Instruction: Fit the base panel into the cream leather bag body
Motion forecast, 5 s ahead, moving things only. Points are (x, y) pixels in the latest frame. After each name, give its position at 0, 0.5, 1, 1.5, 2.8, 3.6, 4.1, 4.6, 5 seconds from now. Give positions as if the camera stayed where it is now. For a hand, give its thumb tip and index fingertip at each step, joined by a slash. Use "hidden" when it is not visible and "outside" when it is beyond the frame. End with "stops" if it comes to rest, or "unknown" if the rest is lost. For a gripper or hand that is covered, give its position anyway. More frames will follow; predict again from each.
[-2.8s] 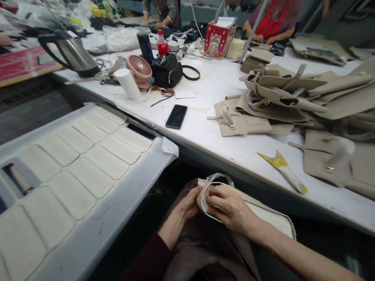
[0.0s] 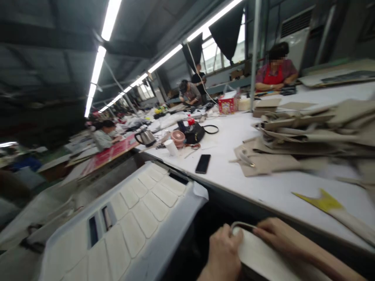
cream leather bag body with base panel: (270, 258) (287, 271) (285, 266) (283, 266) (286, 273) (271, 257) (273, 253) (271, 250) (269, 249)
left hand: (237, 245)/(243, 235) (231, 240)/(240, 231) (230, 238)/(240, 231) (230, 237)/(239, 230) (242, 243)/(242, 235) outside outside outside outside
right hand: (253, 228)/(261, 243) (274, 233)/(272, 235) (339, 267)/(341, 274) outside outside outside outside outside outside

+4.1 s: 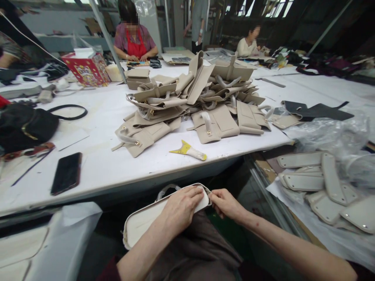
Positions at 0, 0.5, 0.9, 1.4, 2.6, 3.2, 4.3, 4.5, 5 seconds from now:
left hand: (197, 203)/(207, 196) (199, 201)/(203, 199) (203, 196)/(201, 199) (205, 199)/(203, 197) (206, 201)/(204, 186) (206, 199)/(204, 189) (197, 201)/(203, 194) (196, 200)/(204, 196) (198, 186)/(200, 188)
right hand: (207, 195)/(212, 204) (208, 192)/(209, 201) (204, 203)/(209, 208) (204, 211)/(206, 220) (207, 192)/(215, 204) (205, 193)/(211, 203) (200, 183)/(204, 191) (200, 183)/(203, 190) (201, 188)/(203, 195)

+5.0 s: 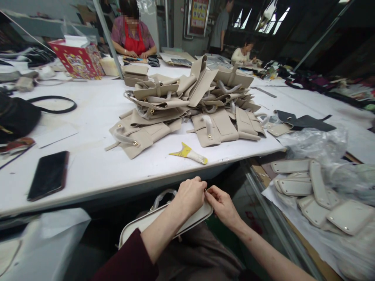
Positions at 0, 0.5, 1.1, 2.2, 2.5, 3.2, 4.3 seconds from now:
cream leather bag body with base panel: (163, 218) (176, 219) (172, 219) (164, 219) (173, 225) stops
left hand: (202, 191)/(203, 193) (201, 191)/(207, 193) (204, 190)/(210, 189) (202, 195)/(207, 192) (203, 195)/(209, 196) stops
right hand: (205, 193)/(206, 200) (206, 201)/(206, 202) (211, 199)/(212, 211) (210, 203)/(208, 208) (209, 204)/(207, 210) (208, 205)/(204, 201) (203, 198)/(207, 197)

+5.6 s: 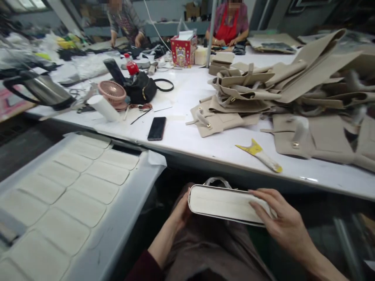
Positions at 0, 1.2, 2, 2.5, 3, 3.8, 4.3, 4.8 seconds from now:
cream leather bag body with base panel: (230, 205) (233, 206) (238, 206) stops
right hand: (253, 205)/(250, 194) (196, 206)/(194, 205) (198, 206)/(194, 203) (201, 207)/(197, 206) (200, 206)/(196, 205) (199, 206)/(194, 202) stops

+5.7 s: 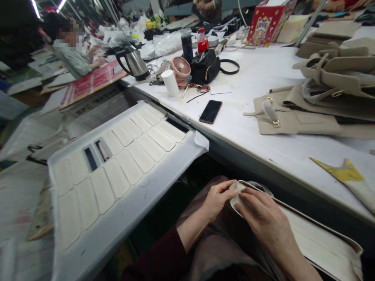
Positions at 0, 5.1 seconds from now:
cream leather bag body with base panel: (296, 230) (286, 226)
right hand: (239, 204)/(238, 197) (264, 196)/(250, 183)

